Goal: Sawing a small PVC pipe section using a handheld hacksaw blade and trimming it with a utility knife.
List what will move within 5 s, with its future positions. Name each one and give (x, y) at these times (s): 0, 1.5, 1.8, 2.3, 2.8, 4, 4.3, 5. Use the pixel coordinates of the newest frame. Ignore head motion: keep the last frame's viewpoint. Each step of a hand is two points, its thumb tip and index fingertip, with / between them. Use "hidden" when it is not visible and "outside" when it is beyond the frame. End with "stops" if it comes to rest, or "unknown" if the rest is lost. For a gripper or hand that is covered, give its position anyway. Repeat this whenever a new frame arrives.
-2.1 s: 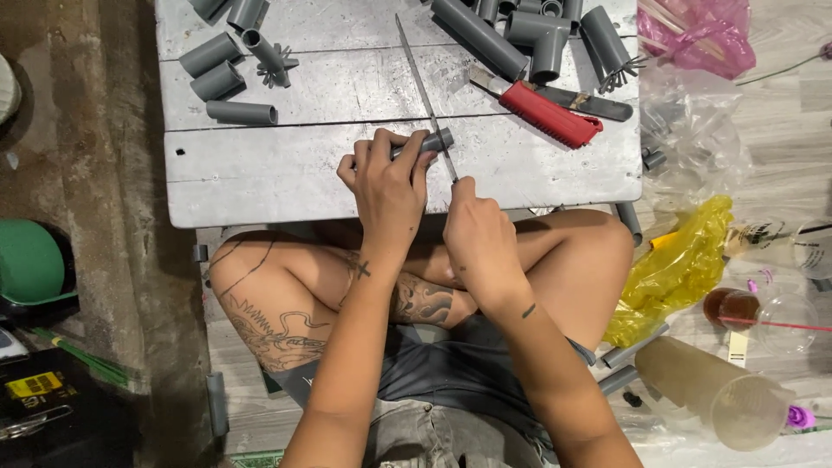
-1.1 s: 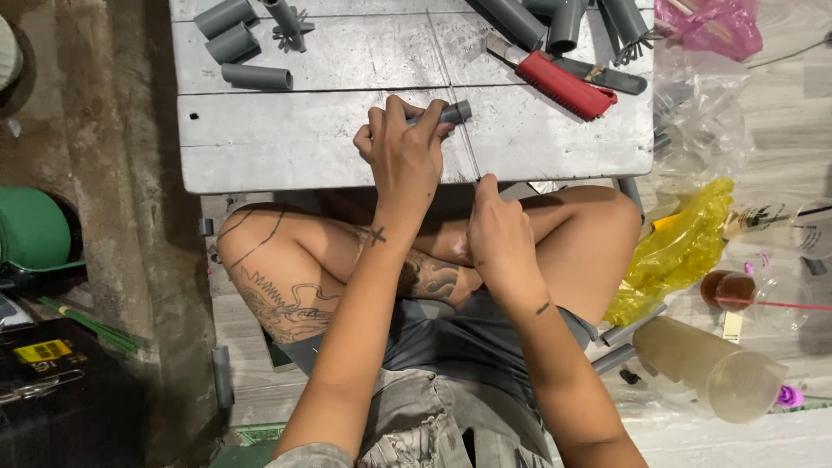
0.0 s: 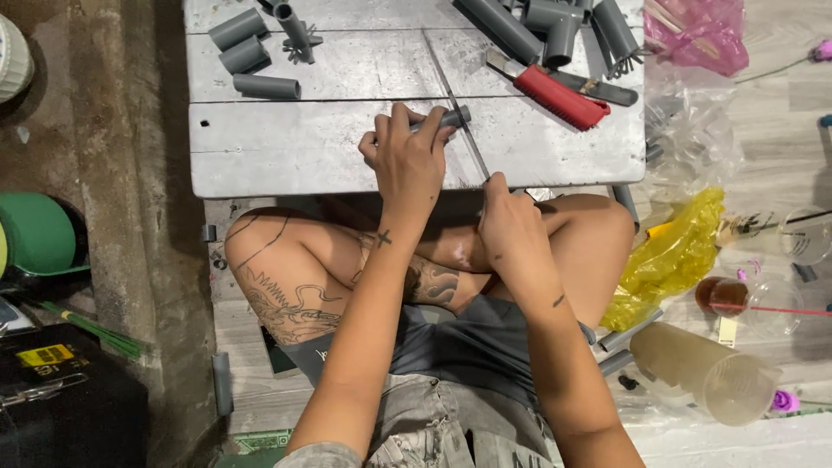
hacksaw blade with black handle: (460, 116) (476, 167) (475, 170) (459, 122) (449, 97) (463, 134) (462, 148) (454, 128)
right hand: (495, 201)/(496, 208) (510, 241)/(510, 257) (503, 251)/(509, 268) (487, 206)/(492, 220) (479, 184)/(481, 194) (488, 220)/(492, 230) (488, 242)/(496, 236) (478, 217)/(482, 220)

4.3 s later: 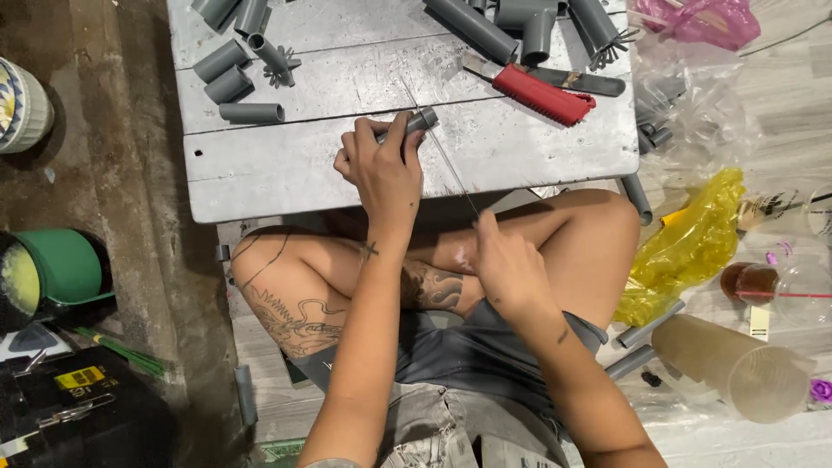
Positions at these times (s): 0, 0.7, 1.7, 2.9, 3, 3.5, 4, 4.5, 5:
hacksaw blade with black handle: (445, 155) (435, 135) (454, 178) (436, 140) (439, 143) (443, 151) (430, 122) (447, 162) (431, 126)
gray PVC pipe: (393, 131) (398, 135) (396, 139) (400, 146) stops
left hand: (417, 131)/(406, 117) (422, 134)/(412, 122) (422, 140)/(412, 127) (426, 142)/(418, 132) stops
right hand: (477, 247)/(486, 240) (466, 223)/(472, 225) (490, 265)/(491, 264) (458, 220)/(467, 242) (460, 225)/(467, 245) (460, 231)/(468, 245) (459, 216)/(467, 219) (472, 248)/(477, 237) (462, 209)/(462, 216)

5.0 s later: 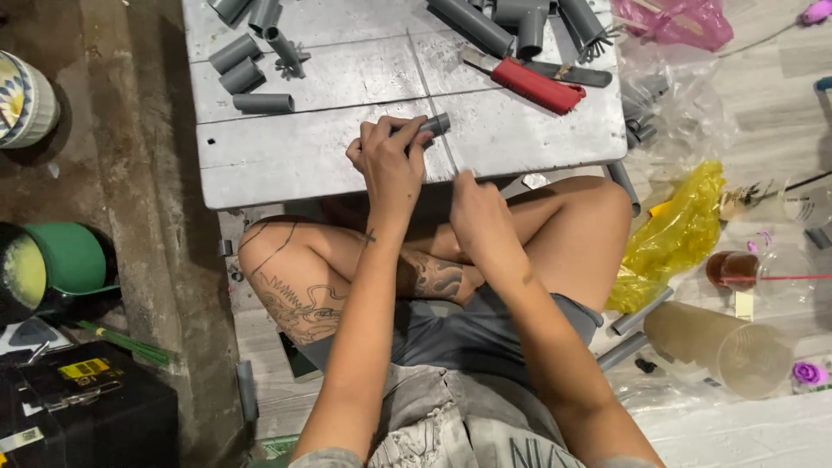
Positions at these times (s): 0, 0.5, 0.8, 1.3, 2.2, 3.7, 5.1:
hacksaw blade with black handle: (435, 114) (447, 151) (453, 157) (450, 156) (469, 178) (454, 177) (444, 158)
gray PVC pipe: (408, 134) (405, 134) (407, 134) (406, 132) (403, 129) (384, 113) (383, 112)
left hand: (430, 133)/(424, 121) (425, 132)/(421, 120) (428, 133)/(421, 121) (426, 132)/(421, 120) (425, 125)/(417, 113) (395, 116)/(400, 94) (405, 108)/(402, 95)
right hand: (465, 193)/(465, 201) (480, 226)/(480, 229) (486, 232)/(485, 239) (479, 234)/(477, 226) (502, 245)/(505, 253) (504, 260)/(501, 253) (489, 244)/(478, 236)

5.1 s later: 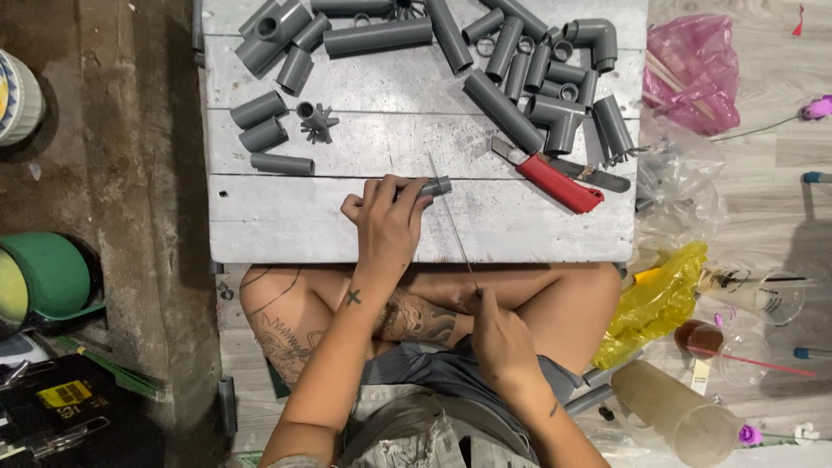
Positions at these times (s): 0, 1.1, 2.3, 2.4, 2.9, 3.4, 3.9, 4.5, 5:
hacksaw blade with black handle: (455, 231) (461, 245) (445, 198) (448, 212) (449, 221) (459, 239) (444, 196) (468, 254) (474, 257)
right hand: (490, 325)/(480, 316) (490, 321)/(484, 318) (461, 270)/(469, 280) (463, 288)/(470, 299) (470, 310)/(467, 301) (470, 306)/(473, 308) (459, 266)/(457, 276) (480, 320)/(482, 340) (497, 318)/(487, 340)

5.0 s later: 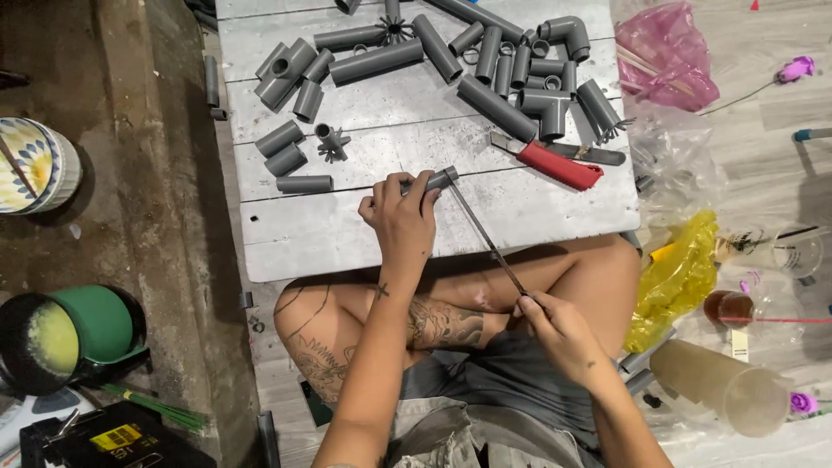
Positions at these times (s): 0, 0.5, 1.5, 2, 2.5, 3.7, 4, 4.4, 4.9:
hacksaw blade with black handle: (491, 244) (499, 224) (509, 142) (503, 83) (506, 102) (447, 165) (446, 165) (448, 162) (452, 161)
gray PVC pipe: (417, 187) (422, 155) (385, 59) (399, 118) (424, 166) (421, 186) stops
left hand: (431, 189)/(431, 176) (425, 165)/(436, 142) (403, 73)/(382, 57) (399, 108)/(412, 96) (435, 161)/(434, 140) (446, 186)/(442, 176) stops
right hand: (523, 299)/(517, 323) (537, 284)/(543, 304) (555, 195)/(560, 219) (535, 182)/(527, 187) (545, 193)/(539, 197) (483, 230)/(482, 231) (481, 233)/(478, 238) (471, 237)/(476, 245) (475, 244)/(482, 250)

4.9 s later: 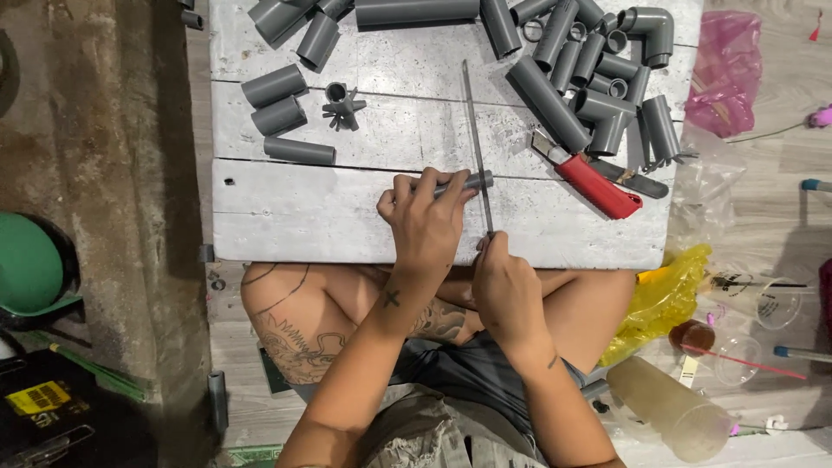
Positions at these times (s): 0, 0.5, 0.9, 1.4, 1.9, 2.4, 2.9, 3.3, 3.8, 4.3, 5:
hacksaw blade with black handle: (480, 156) (478, 159) (478, 154) (483, 177) (480, 165) (485, 186) (487, 194) (488, 203) (557, 210) (538, 185) (579, 194)
gray PVC pipe: (443, 186) (440, 186) (441, 189) (444, 191) (444, 196) (446, 196) (449, 200) (446, 199) (443, 154) (443, 134) (443, 134)
small gray PVC ring: hidden hidden hidden hidden hidden hidden hidden (510, 160) (510, 160) (504, 174) (554, 264)
left hand: (471, 190)/(465, 177) (474, 192)/(464, 179) (472, 192)/(464, 179) (474, 193)/(467, 181) (472, 191)/(466, 180) (474, 191)/(467, 178) (475, 193)/(466, 181) (475, 191)/(469, 176) (460, 150)/(466, 116) (504, 190)/(515, 169) (542, 272)/(559, 242)
right hand: (485, 257)/(491, 264) (493, 259)/(497, 262) (491, 251)/(493, 259) (486, 276)/(492, 273) (487, 260)/(491, 262) (495, 270)/(501, 277) (500, 279)/(503, 282) (499, 279)/(500, 290) (570, 279)/(573, 272) (548, 245)/(559, 221) (559, 269)/(564, 244)

